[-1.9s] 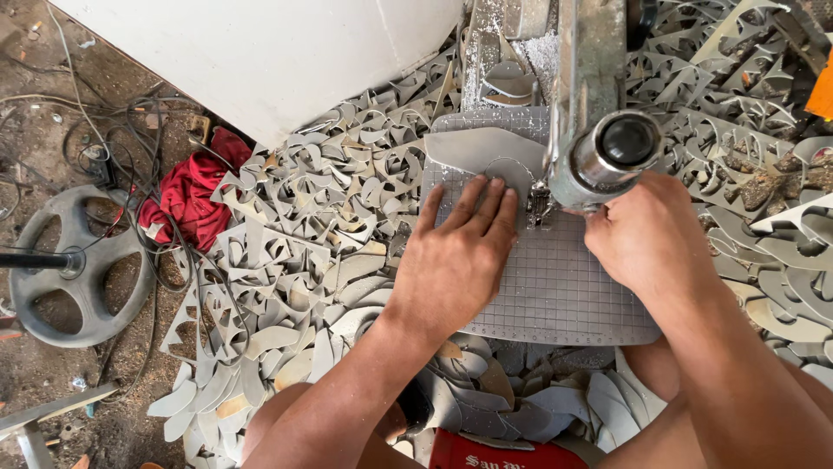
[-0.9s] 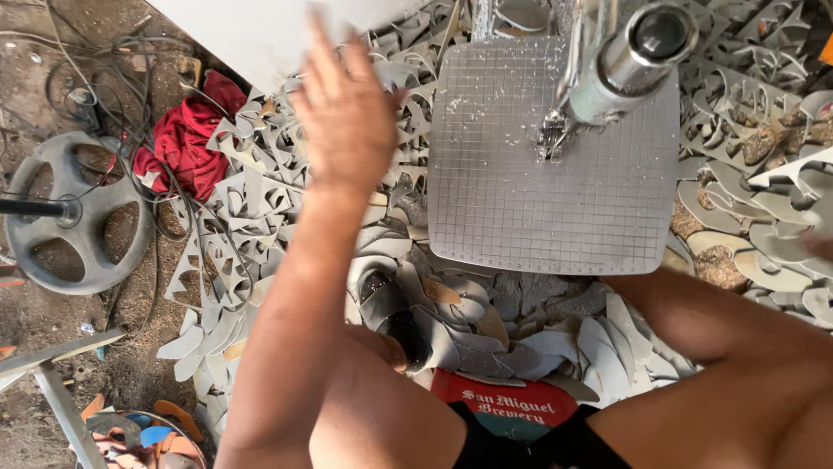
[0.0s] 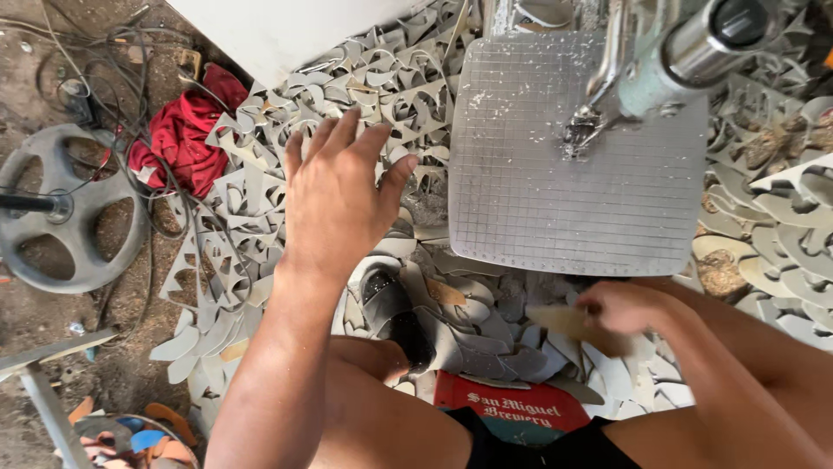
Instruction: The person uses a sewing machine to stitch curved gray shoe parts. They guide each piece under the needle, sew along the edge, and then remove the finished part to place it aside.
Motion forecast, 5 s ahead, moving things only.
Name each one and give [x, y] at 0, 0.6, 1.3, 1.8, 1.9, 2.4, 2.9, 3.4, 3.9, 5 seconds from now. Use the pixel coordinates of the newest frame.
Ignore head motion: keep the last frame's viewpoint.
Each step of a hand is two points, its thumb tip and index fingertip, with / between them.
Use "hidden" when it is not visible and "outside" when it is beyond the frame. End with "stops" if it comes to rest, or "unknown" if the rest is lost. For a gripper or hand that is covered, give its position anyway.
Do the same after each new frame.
curved gray shoe part: [575, 326] [567, 200] [570, 187] [569, 187] [569, 187] [567, 183] [562, 180] [558, 175] stops
left hand: [413, 162]/[385, 127] [532, 256]/[516, 228] [523, 223]/[526, 197] [523, 221]/[525, 197] [524, 221]/[525, 199] [508, 204]/[516, 187] [503, 183]/[499, 152] [500, 159]/[493, 128] [502, 142]/[490, 114] [553, 240]/[528, 178]
right hand: [580, 326]/[570, 308] [628, 233]/[606, 209] [636, 195]/[618, 170] [633, 195]/[618, 167] [631, 194]/[618, 167] [609, 204]/[616, 166] [593, 212]/[611, 180] [572, 216]/[607, 176] [560, 210]/[610, 164] [622, 232]/[602, 211]

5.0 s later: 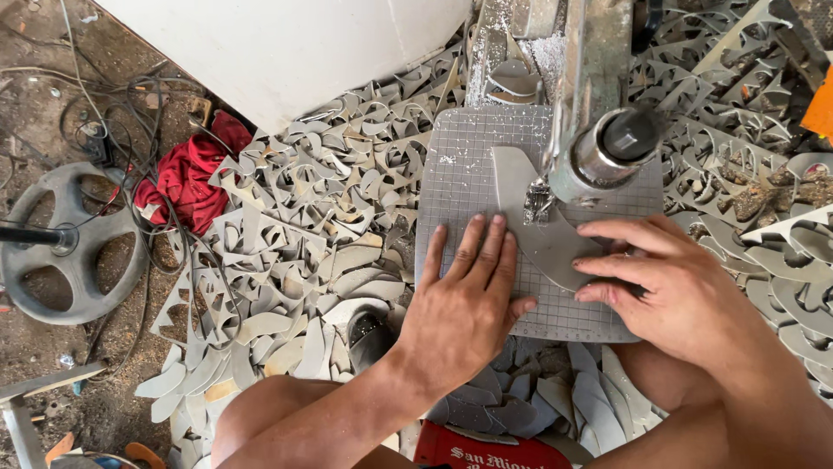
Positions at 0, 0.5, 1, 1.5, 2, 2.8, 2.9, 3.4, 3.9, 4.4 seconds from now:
left hand: [532, 299]/[508, 236] [537, 290]/[507, 228] [530, 275]/[503, 213] [514, 256]/[505, 199] [506, 242]/[508, 189] [508, 215]/[506, 162] [518, 239]/[505, 199] [524, 265]/[507, 228] [519, 252]/[508, 217] [515, 238]/[511, 203]
right hand: [605, 291]/[584, 269] [580, 295]/[571, 271] [550, 297]/[558, 270] [533, 290]/[549, 267] [515, 286]/[539, 259] [521, 281]/[538, 251] [548, 274]/[558, 238] [559, 262]/[564, 216] [561, 257]/[566, 212] [555, 254]/[568, 208]

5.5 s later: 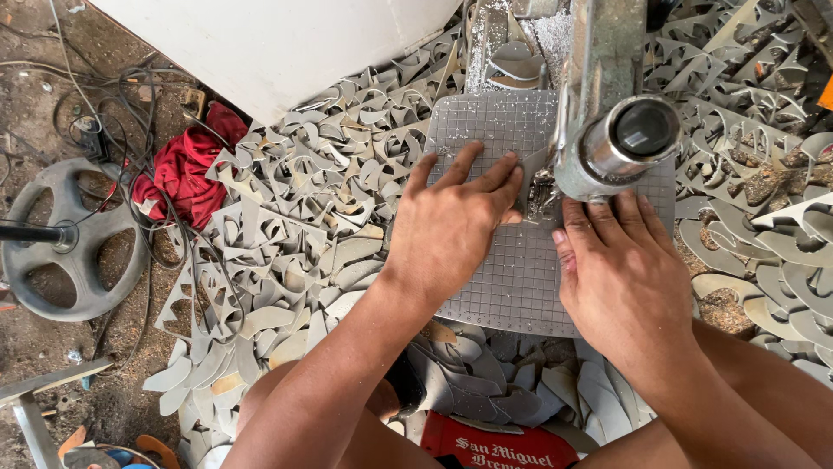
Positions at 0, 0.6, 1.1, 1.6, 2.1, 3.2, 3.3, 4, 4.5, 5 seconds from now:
curved gray shoe part: [536, 186] [535, 176] [538, 171] [531, 121] hidden hidden hidden hidden hidden hidden
curved gray shoe part: hidden hidden hidden hidden hidden [485, 331] [510, 340] [556, 270] [528, 243] [529, 230]
left hand: [517, 216]/[517, 176] [514, 207]/[518, 165] [514, 200]/[522, 165] [493, 136]/[510, 90] [389, 178]/[382, 159] [396, 223]/[388, 208] [402, 221]/[394, 207] [512, 315]/[498, 284] [490, 268]/[488, 225] [489, 243]/[491, 201]
right hand: [559, 239]/[573, 196] [561, 239]/[573, 192] [562, 236]/[578, 194] [642, 154]/[643, 110] [700, 288]/[709, 253] [493, 331]/[506, 306] [528, 341]/[535, 323] [581, 397]/[571, 341] [587, 286]/[578, 265] [578, 270]/[571, 251]

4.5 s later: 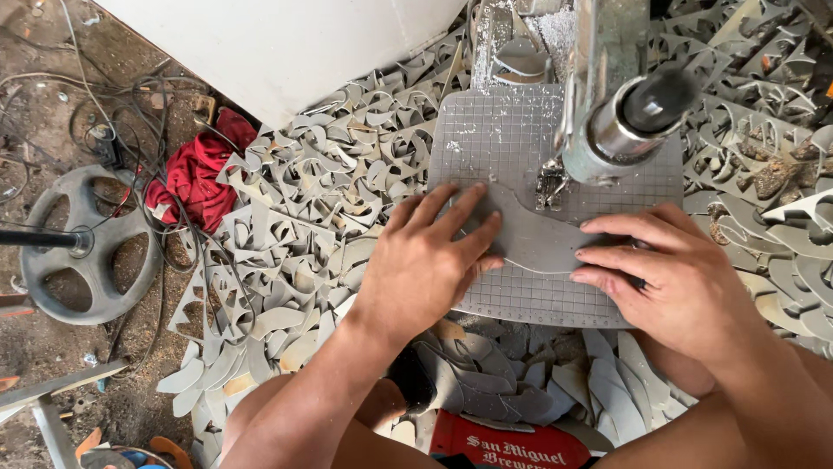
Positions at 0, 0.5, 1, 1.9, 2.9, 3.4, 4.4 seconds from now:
curved gray shoe part: [534, 240] [534, 227] [537, 225] [540, 220] [551, 216] [549, 214] [536, 214]
left hand: [497, 265]/[493, 223] [495, 241]/[495, 199] [501, 241]/[496, 201] [511, 242]/[499, 200] [537, 252]/[518, 213] [529, 277]/[515, 216] [513, 277]/[501, 235]
right hand: [595, 281]/[586, 260] [586, 266]/[578, 246] [599, 257]/[584, 240] [607, 236]/[601, 215] [631, 186]/[625, 169] [609, 211]/[608, 190] [570, 243]/[586, 214]

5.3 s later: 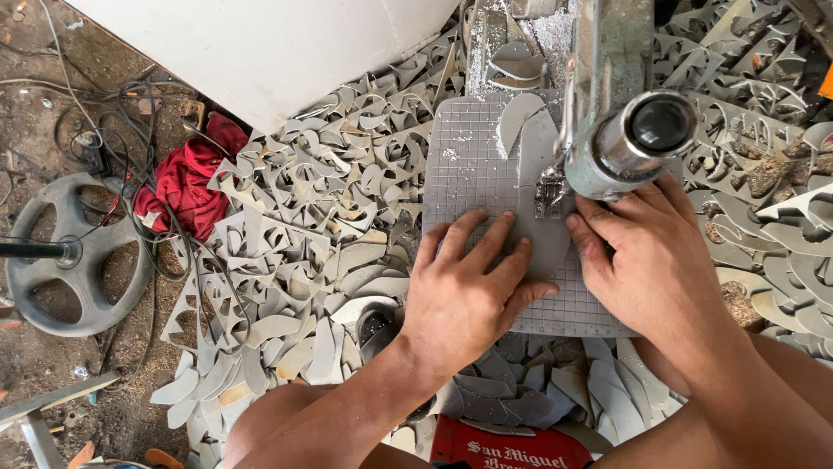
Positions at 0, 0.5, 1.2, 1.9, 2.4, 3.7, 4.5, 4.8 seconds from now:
curved gray shoe part: [539, 208] [536, 192] [533, 181] [529, 186] [525, 181] [515, 163] [511, 157] [510, 154]
left hand: [550, 293]/[521, 246] [567, 287]/[533, 236] [579, 280]/[539, 224] [517, 273]/[517, 223] [519, 265]/[519, 216] [520, 250]/[519, 204] [522, 246]/[517, 198] [523, 243]/[516, 195]
right hand: [575, 225]/[576, 201] [576, 212]/[579, 198] [582, 207]/[586, 188] [559, 268]/[580, 242] [567, 259]/[582, 229] [583, 233]/[584, 203] [584, 216]/[612, 220] [599, 212]/[598, 204]

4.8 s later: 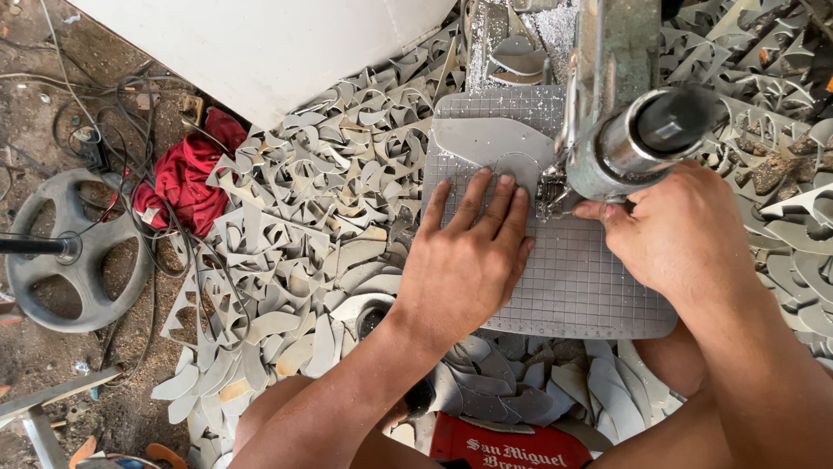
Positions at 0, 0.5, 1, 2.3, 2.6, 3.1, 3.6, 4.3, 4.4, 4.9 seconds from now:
curved gray shoe part: [510, 151] [508, 149] [507, 127] hidden hidden hidden hidden hidden hidden hidden
curved gray shoe part: hidden hidden hidden hidden [525, 410] [532, 255] [535, 238] [536, 232] stops
left hand: [523, 241]/[516, 192] [521, 236]/[514, 187] [504, 219]/[520, 166] [390, 219]/[375, 198] [405, 215]/[388, 184] [481, 286]/[486, 249] [484, 250]/[491, 220] [486, 243]/[492, 213] [485, 245]/[491, 213] [487, 238]/[494, 208]
right hand: [600, 210]/[599, 202] [601, 203]/[583, 193] [605, 173]/[618, 165] [540, 333]/[539, 318] [589, 409]/[570, 394] [590, 311]/[586, 277] [602, 280]/[584, 258] [600, 268]/[581, 251] [601, 267]/[580, 250] [605, 252]/[585, 239]

